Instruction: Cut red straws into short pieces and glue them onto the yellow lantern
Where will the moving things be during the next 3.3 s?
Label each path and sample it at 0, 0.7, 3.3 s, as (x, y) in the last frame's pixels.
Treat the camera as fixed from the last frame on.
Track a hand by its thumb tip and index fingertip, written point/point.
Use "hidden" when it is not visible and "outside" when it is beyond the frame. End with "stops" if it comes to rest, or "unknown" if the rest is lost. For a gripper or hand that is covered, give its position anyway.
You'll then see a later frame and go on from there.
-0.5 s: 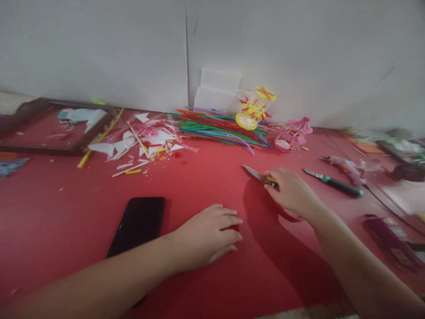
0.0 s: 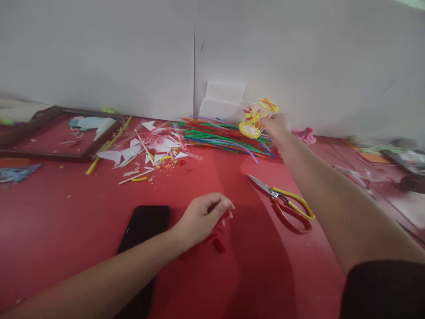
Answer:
yellow lantern frame: (258, 119) (258, 121) (202, 162)
pink hot glue gun: (355, 177) (355, 177) (290, 178)
left hand: (230, 200)/(232, 212) (225, 194)/(229, 198) (210, 177)/(181, 153)
right hand: (257, 117)/(261, 113) (268, 118)/(272, 124) (265, 189)/(265, 193)

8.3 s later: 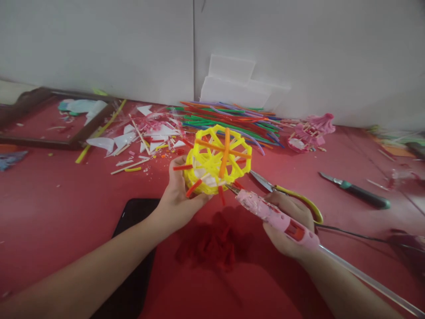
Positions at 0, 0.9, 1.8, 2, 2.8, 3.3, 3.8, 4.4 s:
yellow lantern frame: (216, 161) (216, 161) (216, 160) (215, 159) (196, 148) (189, 145) (199, 149) (216, 156)
pink hot glue gun: (275, 218) (276, 217) (277, 216) (276, 214) (289, 186) (274, 172) (273, 179) (273, 179)
left hand: (212, 191)/(193, 163) (214, 191)/(193, 164) (213, 189)/(192, 161) (212, 189)/(192, 161) (206, 177)/(180, 164) (205, 175)/(176, 159) unknown
right hand: (267, 211)/(269, 215) (269, 209)/(273, 221) (268, 213)/(273, 221) (268, 210)/(273, 220) (276, 202)/(276, 191) (280, 179)/(281, 180) (249, 230)/(244, 225) (246, 225)/(243, 225)

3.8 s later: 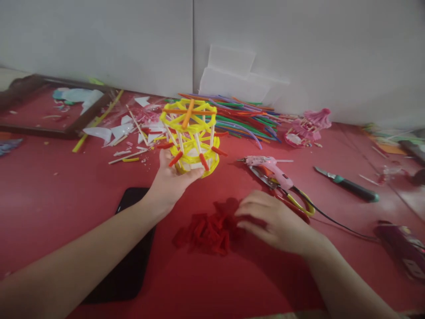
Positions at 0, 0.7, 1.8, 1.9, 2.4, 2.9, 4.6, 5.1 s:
yellow lantern frame: (196, 140) (213, 147) (228, 155) (229, 156) (228, 156) (227, 155) (217, 144) (206, 141)
pink hot glue gun: (267, 168) (267, 168) (267, 168) (267, 168) (267, 168) (267, 168) (266, 163) (297, 178)
short red straw piece: hidden hidden (244, 184) (241, 185) (238, 186) (235, 185) (226, 176) (220, 167)
right hand: (243, 218)/(239, 214) (240, 213)/(237, 213) (246, 195)/(247, 201) (246, 194)/(245, 201) (243, 195)/(240, 201) (242, 193)/(238, 199) (274, 168)/(278, 179) (276, 176)/(285, 175)

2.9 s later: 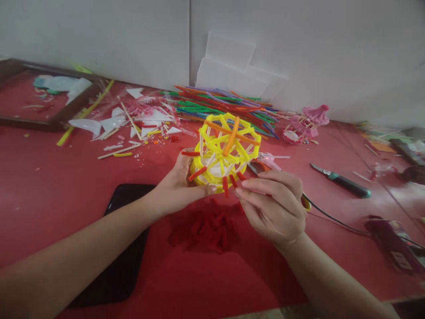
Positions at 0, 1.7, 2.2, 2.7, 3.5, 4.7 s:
yellow lantern frame: (225, 151) (214, 139) (202, 135) (192, 131) (203, 136) (200, 134)
pink hot glue gun: (268, 161) (263, 159) (296, 174) (282, 180) (261, 189) (275, 196)
short red straw piece: (233, 181) (223, 172) (218, 163) (212, 159) (217, 164) (216, 161)
left hand: (220, 187)/(206, 160) (209, 173)/(193, 152) (206, 167)/(183, 148) (201, 163)/(180, 144) (203, 168)/(181, 147) (203, 167)/(185, 145)
right hand: (240, 190)/(236, 196) (271, 165)/(275, 175) (274, 172)/(283, 171) unknown

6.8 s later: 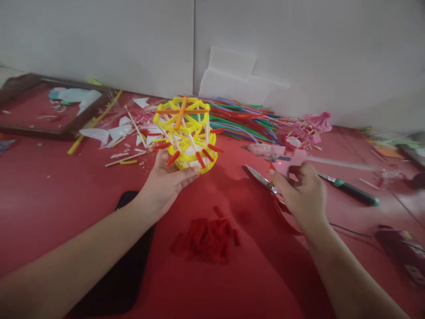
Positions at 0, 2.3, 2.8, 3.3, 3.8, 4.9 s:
yellow lantern frame: (187, 135) hidden hidden (229, 154) stops
short red straw piece: (208, 156) hidden hidden (239, 187) stops

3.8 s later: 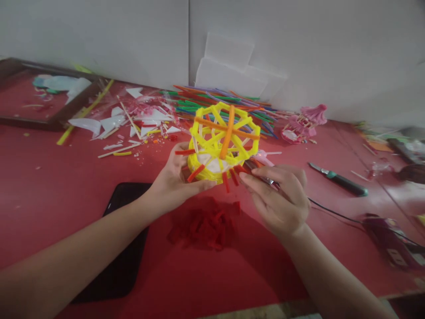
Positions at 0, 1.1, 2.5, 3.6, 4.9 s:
yellow lantern frame: (222, 143) (223, 144) (202, 129) (204, 139) (211, 140)
short red straw piece: (234, 177) (235, 180) (222, 157) (229, 176) (231, 177)
short red straw piece: (239, 170) (241, 176) (227, 152) (237, 171) (238, 171)
short red straw piece: hidden hidden hidden (239, 188) (226, 181)
left hand: (219, 181)/(205, 159) (222, 186)/(206, 159) (209, 171)/(188, 145) (213, 182)/(212, 168) (216, 188)/(210, 168)
right hand: (247, 178)/(241, 180) (253, 184)/(244, 186) (238, 198)/(228, 203) (246, 197)/(243, 190) (240, 192)/(233, 183)

